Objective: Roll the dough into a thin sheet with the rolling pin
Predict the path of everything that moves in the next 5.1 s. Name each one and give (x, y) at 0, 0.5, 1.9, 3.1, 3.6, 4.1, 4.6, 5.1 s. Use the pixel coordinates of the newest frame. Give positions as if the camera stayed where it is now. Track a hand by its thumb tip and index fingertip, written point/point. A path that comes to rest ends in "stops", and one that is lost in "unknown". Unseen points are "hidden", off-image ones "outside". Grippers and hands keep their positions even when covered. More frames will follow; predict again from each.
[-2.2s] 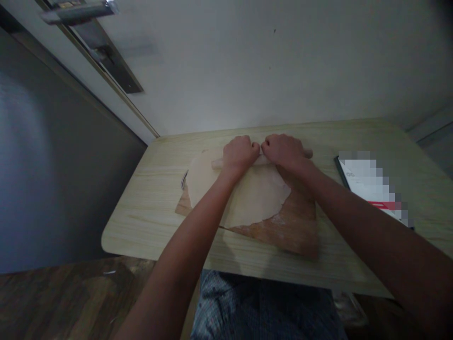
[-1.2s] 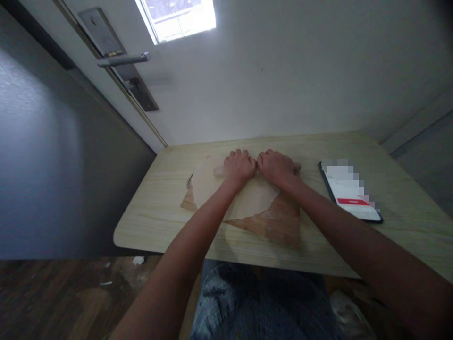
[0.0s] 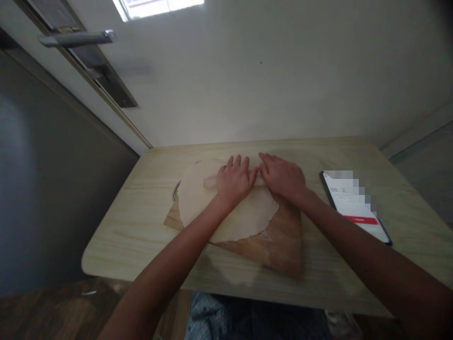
wooden rolling pin: (253, 180) (253, 174) (251, 184) (242, 176) (242, 177) (245, 179) (250, 195) (250, 184)
left hand: (258, 170)/(248, 159) (253, 153)/(243, 159) (252, 191)/(243, 184) (244, 184)/(235, 179) (245, 184)/(236, 180) (248, 187)/(239, 183) (247, 188)/(243, 185) (250, 161)/(242, 158)
right hand: (262, 166)/(259, 154) (260, 156)/(259, 150) (271, 205)/(264, 200) (264, 203)/(263, 189) (261, 205)/(259, 197) (283, 197)/(274, 186) (282, 194)/(272, 185) (269, 169)/(265, 154)

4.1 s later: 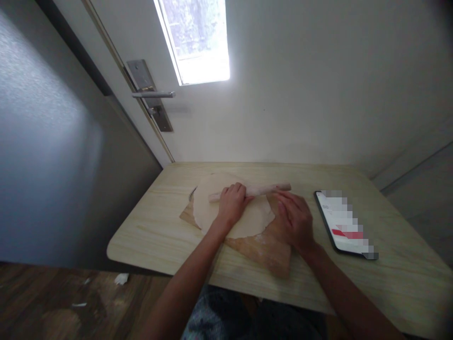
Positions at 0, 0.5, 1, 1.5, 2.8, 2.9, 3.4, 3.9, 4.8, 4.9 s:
wooden rolling pin: (250, 192) (253, 204) (254, 197) (255, 196) (255, 196) (256, 195) (257, 201) (256, 208) (257, 194) (257, 194)
left hand: (252, 199)/(245, 195) (251, 197)/(248, 196) (255, 177)/(249, 175) (253, 179)/(247, 181) (260, 176)/(252, 177) (258, 174)/(250, 178) (257, 195)/(253, 193) (261, 204)/(252, 194) (258, 171)/(250, 180) (257, 173)/(249, 181)
right hand: (280, 206)/(273, 197) (279, 205)/(272, 198) (270, 186)/(268, 174) (269, 187)/(267, 179) (268, 184)/(266, 176) (268, 182)/(267, 175) (271, 194)/(268, 191) (268, 205)/(267, 196) (265, 177)/(267, 180) (265, 178)/(268, 181)

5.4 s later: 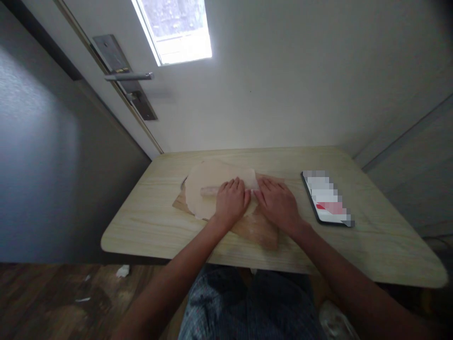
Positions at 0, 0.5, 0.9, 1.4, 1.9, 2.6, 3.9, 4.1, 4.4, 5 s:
wooden rolling pin: (246, 193) (245, 195) (245, 184) (246, 181) (245, 193) (244, 194) (244, 178) (244, 178) (242, 179) (243, 182)
left hand: (249, 191)/(244, 184) (250, 194)/(245, 183) (252, 176)/(247, 167) (251, 169)/(245, 163) (252, 192)/(248, 182) (241, 191)/(238, 182) (234, 160)/(233, 163) (230, 160)/(231, 162) (228, 161)/(231, 162) (235, 167)/(233, 158)
right hand: (256, 192)/(258, 180) (257, 195)/(258, 181) (256, 177)/(254, 169) (253, 173)/(255, 164) (257, 191)/(255, 180) (258, 194)/(254, 180) (256, 163)/(258, 159) (254, 163)/(256, 157) (253, 164)/(253, 157) (251, 172)/(253, 162)

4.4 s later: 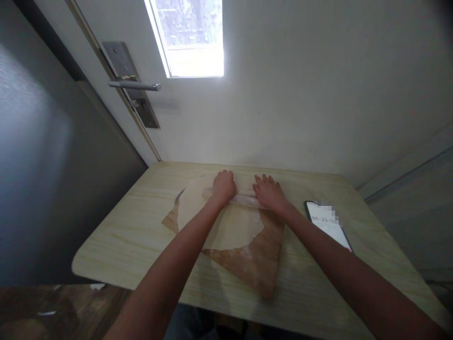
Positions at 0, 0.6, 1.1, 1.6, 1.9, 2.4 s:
wooden rolling pin: (242, 200) (243, 206) (242, 214) (242, 225) (244, 214) (244, 199)
left hand: (229, 179)/(231, 180) (236, 188)/(234, 177) (237, 205)/(236, 193) (237, 224)/(232, 206) (241, 201)/(237, 192) (243, 173)/(236, 182)
right hand: (255, 186)/(256, 177) (253, 195)/(254, 184) (255, 208)/(252, 195) (255, 227)/(256, 208) (255, 204)/(257, 190) (255, 182)/(259, 179)

